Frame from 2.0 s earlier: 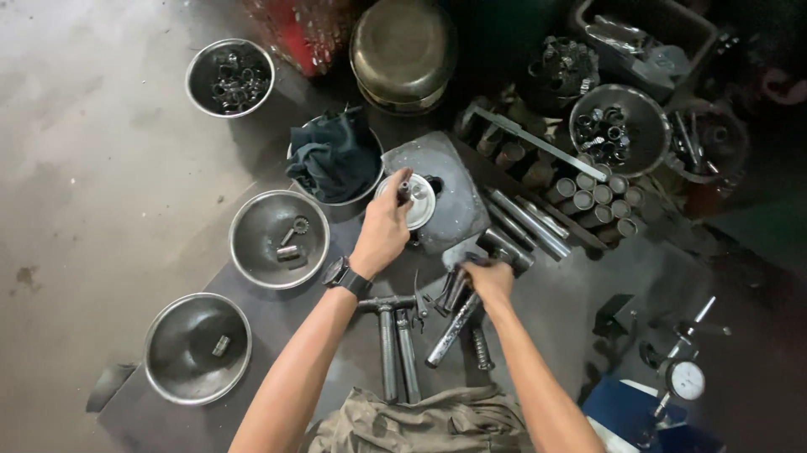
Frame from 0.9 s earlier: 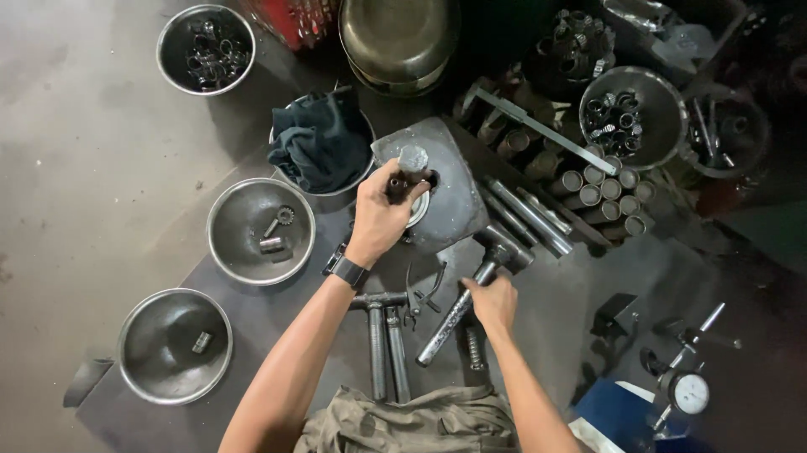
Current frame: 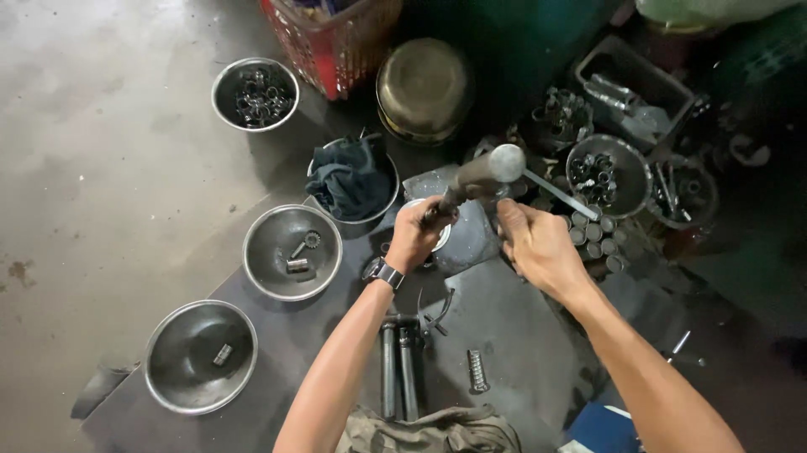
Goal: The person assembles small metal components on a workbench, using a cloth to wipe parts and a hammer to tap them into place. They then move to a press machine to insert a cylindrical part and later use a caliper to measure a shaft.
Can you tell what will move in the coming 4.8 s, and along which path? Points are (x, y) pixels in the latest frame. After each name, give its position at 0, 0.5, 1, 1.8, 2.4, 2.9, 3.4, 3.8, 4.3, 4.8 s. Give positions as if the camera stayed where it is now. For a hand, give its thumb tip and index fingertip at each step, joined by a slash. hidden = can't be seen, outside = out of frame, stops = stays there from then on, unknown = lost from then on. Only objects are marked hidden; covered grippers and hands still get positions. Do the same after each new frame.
steel crankshaft with connecting rod: (431, 229) (428, 216) (444, 231) (446, 216) (363, 264) (332, 352) (384, 343) (398, 404) (401, 424) (407, 419)
large steel-handled hammer: (502, 201) (697, 246) (564, 312) (524, 324) stops
cylindrical steel punch: (446, 205) (457, 203) (459, 204) (497, 188) (480, 335) (478, 348) stops
vernier caliper: (547, 187) (547, 187) (547, 187) (547, 187) (547, 187) (559, 191) (606, 167) (751, 273) (519, 403) (521, 378)
left hand: (454, 221)/(451, 207) (464, 220)/(456, 198) (464, 218)/(460, 205) (457, 218)/(441, 174) (330, 256)/(341, 249) (272, 331)/(324, 308) (315, 323)/(366, 298) (324, 366)/(389, 350) (320, 385)/(390, 360) (326, 377)/(390, 351)
right hand: (500, 204)/(501, 238) (549, 216)/(541, 231) (548, 293)/(546, 310) (483, 203)/(491, 168) (479, 345)/(483, 327) (561, 215)/(569, 202) (614, 211)/(616, 203) (713, 277)/(699, 286) (481, 399)/(463, 335) (476, 387)/(489, 359)

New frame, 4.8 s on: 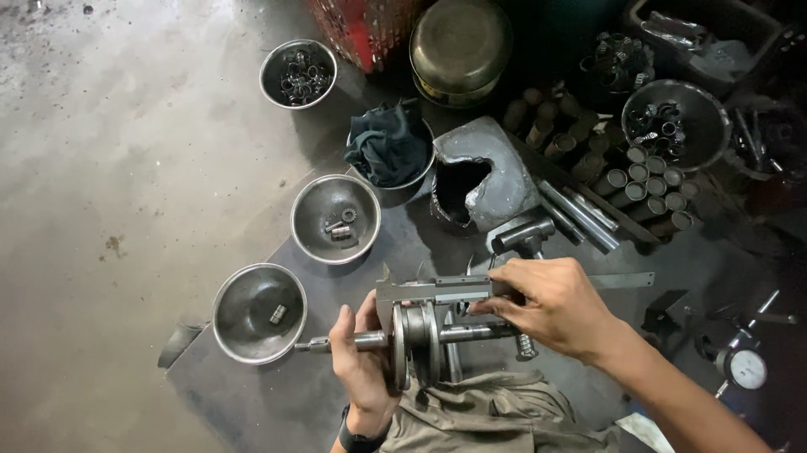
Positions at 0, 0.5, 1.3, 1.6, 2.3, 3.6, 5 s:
steel crankshaft with connecting rod: (416, 342) (422, 343) (381, 333) (372, 353) (363, 328) outside outside
vernier caliper: (507, 287) (508, 289) (595, 114) (584, 131) stops
left hand: (339, 306)/(399, 285) (348, 308)/(405, 289) (334, 324)/(376, 308) (349, 334)/(365, 332) (313, 345)/(333, 288) unknown
right hand: (479, 312)/(491, 285) (477, 315)/(489, 290) (572, 121)/(585, 99) (558, 135)/(565, 117) (432, 416)/(414, 328) outside (210, 221)/(197, 196)

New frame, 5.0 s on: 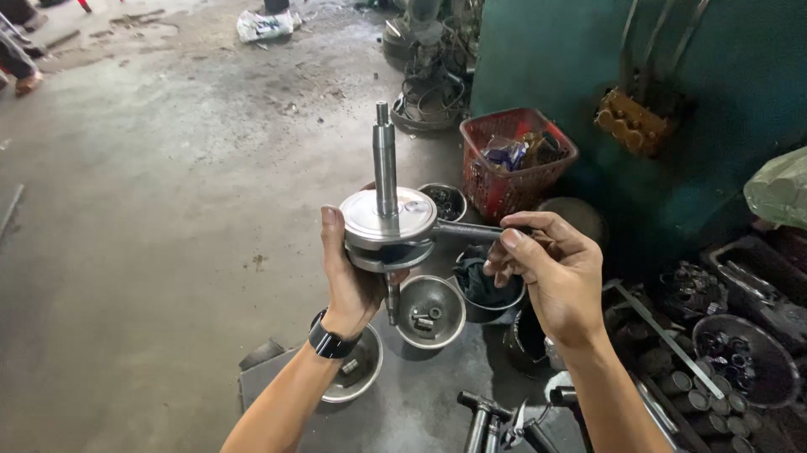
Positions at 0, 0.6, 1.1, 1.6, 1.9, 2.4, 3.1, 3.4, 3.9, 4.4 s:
steel crankshaft with connecting rod: (390, 229) (417, 293) (439, 319) (465, 335) (492, 325) (544, 313) (558, 319) (558, 317) (551, 321) (538, 311)
large steel-handled hammer: (574, 409) (574, 409) (574, 409) (574, 409) (574, 409) (574, 409) (574, 409) (590, 425) (635, 410) (701, 396)
cylindrical steel punch: (540, 438) (540, 438) (540, 438) (553, 438) (561, 438) (633, 376) (568, 298) (567, 297) (561, 303) (566, 305)
left hand: (319, 209)/(382, 187) (359, 269)/(417, 261) (391, 302)/(435, 289) (438, 310)/(463, 305) (474, 307)/(484, 302) (550, 300)/(526, 269) (573, 315)/(573, 302) (571, 312)/(568, 301) (567, 315)/(560, 303) (568, 322)/(566, 305)
right hand: (512, 234)/(505, 222) (509, 266)/(496, 252) (521, 340)/(522, 322) (539, 411)/(524, 388) (543, 444)/(554, 427) (629, 377)/(624, 372) (606, 325)/(610, 314) (578, 420)/(592, 418) (631, 386)/(613, 403) (636, 347)/(651, 361)

